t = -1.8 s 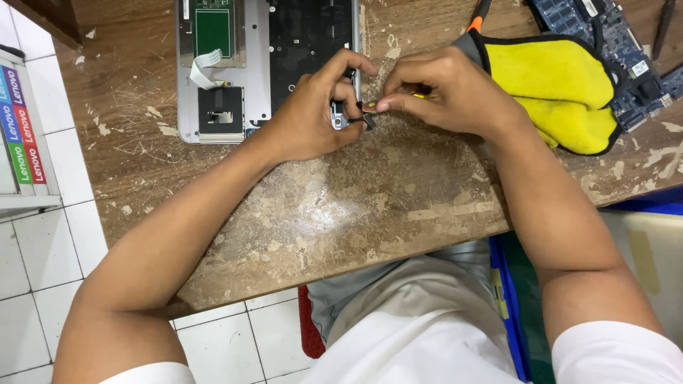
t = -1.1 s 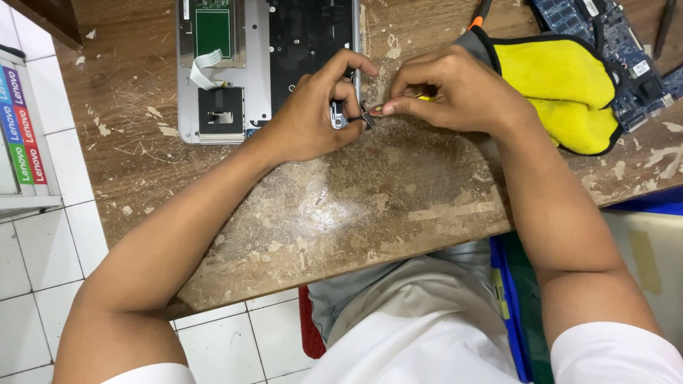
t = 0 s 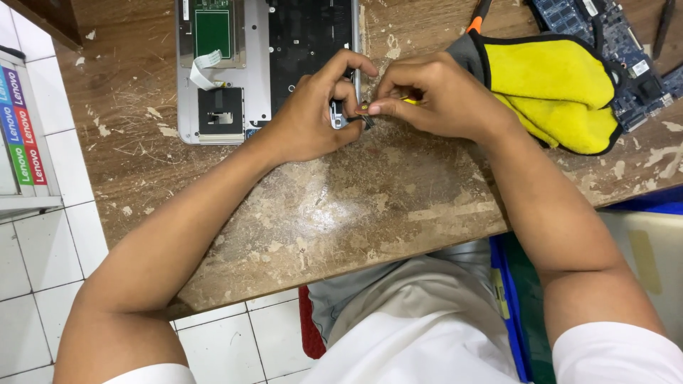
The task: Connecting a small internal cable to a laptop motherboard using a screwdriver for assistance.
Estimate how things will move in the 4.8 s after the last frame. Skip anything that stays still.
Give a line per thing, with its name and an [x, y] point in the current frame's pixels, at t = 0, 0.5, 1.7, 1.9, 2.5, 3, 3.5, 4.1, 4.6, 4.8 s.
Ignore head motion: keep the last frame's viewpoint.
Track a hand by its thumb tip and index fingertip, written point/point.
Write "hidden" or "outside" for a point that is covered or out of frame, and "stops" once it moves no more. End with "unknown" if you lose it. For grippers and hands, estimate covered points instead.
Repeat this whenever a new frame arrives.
yellow toothbrush: [412, 101] [415, 104] [418, 100] [409, 101] [427, 98] [405, 102] [419, 89] [411, 98] [415, 87] [412, 101]
small black cable with connector: [366, 119] [365, 113] [365, 99] [362, 98] [365, 94] [362, 99] [365, 92] stops
left hand: [361, 131]/[374, 77] [365, 119]/[368, 70] [367, 113]/[369, 70] [367, 113]/[371, 69] [368, 109]/[368, 62] [368, 110]/[371, 93] [368, 105]/[372, 86] stops
right hand: [371, 114]/[378, 107] [374, 118]/[388, 112] [376, 108]/[396, 107] [363, 103]/[387, 105] [386, 99]/[409, 101] [361, 105]/[382, 106] [379, 84]/[404, 90] [372, 100]/[399, 101] [377, 78]/[401, 85] [373, 104]/[397, 104]

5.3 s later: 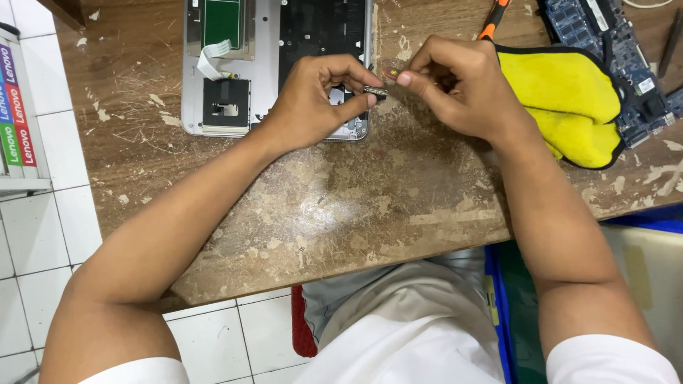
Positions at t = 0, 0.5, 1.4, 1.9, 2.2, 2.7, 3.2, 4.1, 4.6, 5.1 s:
yellow toothbrush: [429, 84] [417, 100] [416, 106] [414, 106] [413, 107] [415, 110] [443, 104] [425, 114] [425, 117] [420, 115]
left hand: [376, 102]/[380, 88] [380, 115]/[379, 61] stops
right hand: [399, 77]/[416, 82] [378, 93]/[392, 97] [385, 102]/[394, 111] [385, 104]/[392, 112] [386, 107]/[391, 114] [386, 105]/[393, 115] [411, 89]/[421, 98] [391, 78]/[391, 93] [394, 83]/[394, 100] [388, 86]/[398, 101]

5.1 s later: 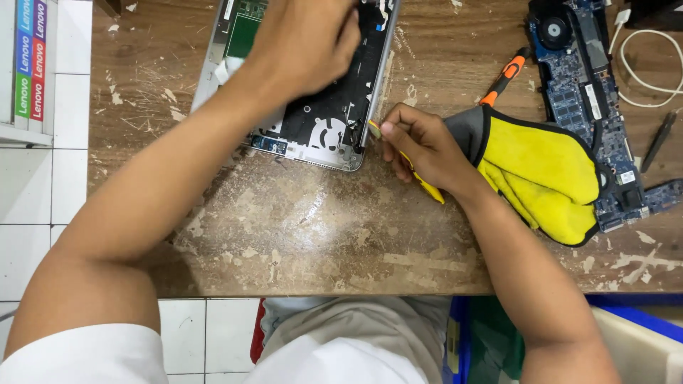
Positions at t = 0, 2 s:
yellow toothbrush: [406, 160] [405, 126]
right hand: [382, 127]/[389, 142] [654, 318]/[674, 326]

